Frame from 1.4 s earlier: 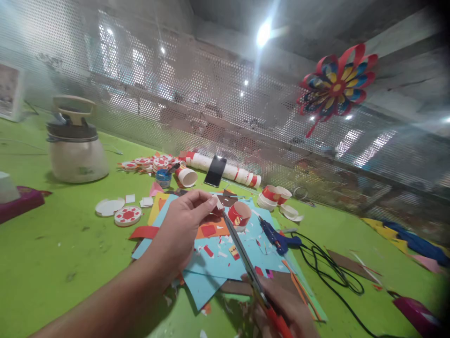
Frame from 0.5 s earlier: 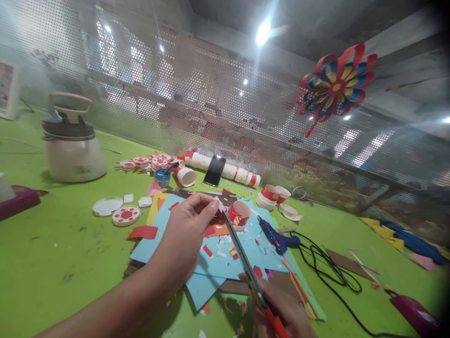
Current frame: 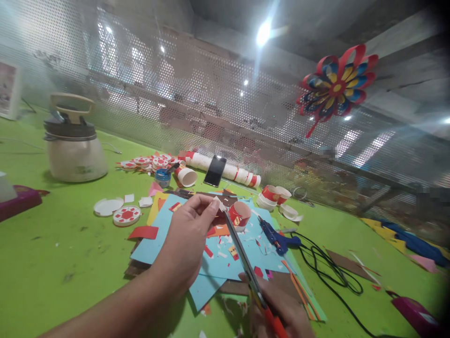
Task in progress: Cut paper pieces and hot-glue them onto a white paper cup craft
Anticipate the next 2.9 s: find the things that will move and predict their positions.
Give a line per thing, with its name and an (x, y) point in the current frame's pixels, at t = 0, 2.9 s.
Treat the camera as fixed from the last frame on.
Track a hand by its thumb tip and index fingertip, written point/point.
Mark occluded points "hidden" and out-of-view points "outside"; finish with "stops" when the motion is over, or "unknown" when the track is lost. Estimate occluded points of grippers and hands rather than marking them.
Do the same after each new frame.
right hand: (258, 302)/(241, 275) (264, 310)/(245, 276)

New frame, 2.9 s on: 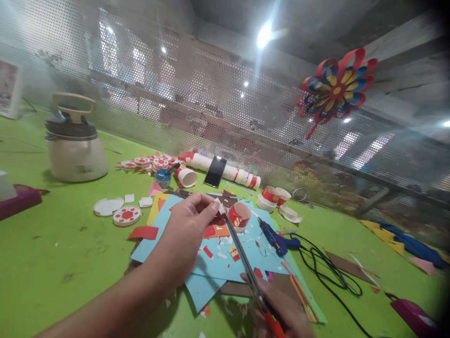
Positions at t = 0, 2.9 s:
right hand: (264, 311)/(245, 277) (256, 301)/(242, 285)

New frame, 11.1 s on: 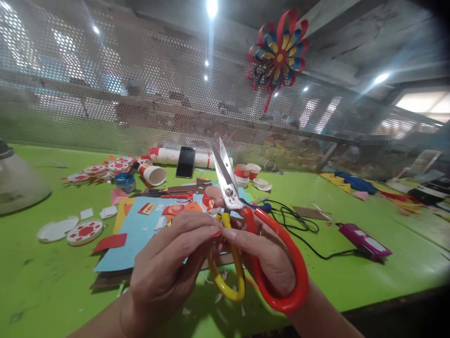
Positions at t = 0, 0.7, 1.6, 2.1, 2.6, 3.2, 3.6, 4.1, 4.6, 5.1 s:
small white and red paper piece: (219, 232) (220, 235) (212, 221) (212, 223) (213, 220) (208, 222) (210, 224) (211, 227) (210, 227) (208, 223)
left hand: (208, 242)/(234, 231) (208, 247)/(229, 238) (212, 218)/(213, 226) (211, 222)/(212, 227) (211, 222)/(212, 228) (209, 219)/(208, 228) (210, 223)/(208, 231) (211, 225)/(209, 237) (211, 224)/(208, 234) (208, 218)/(206, 230)
right hand: (225, 230)/(214, 220) (224, 232)/(222, 243) (222, 225)/(215, 222) (219, 228)/(218, 204) (222, 217)/(217, 203) (218, 231)/(215, 212) (218, 229)/(213, 212) (219, 224)/(218, 206) (217, 232)/(221, 202) (222, 237)/(221, 209)

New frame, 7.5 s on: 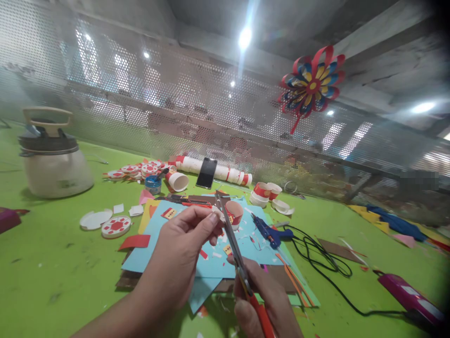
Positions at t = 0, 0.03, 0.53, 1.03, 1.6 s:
right hand: (237, 300)/(227, 267) (236, 301)/(227, 267) (239, 301)/(227, 269) (244, 288)/(233, 264) (244, 291)/(229, 264)

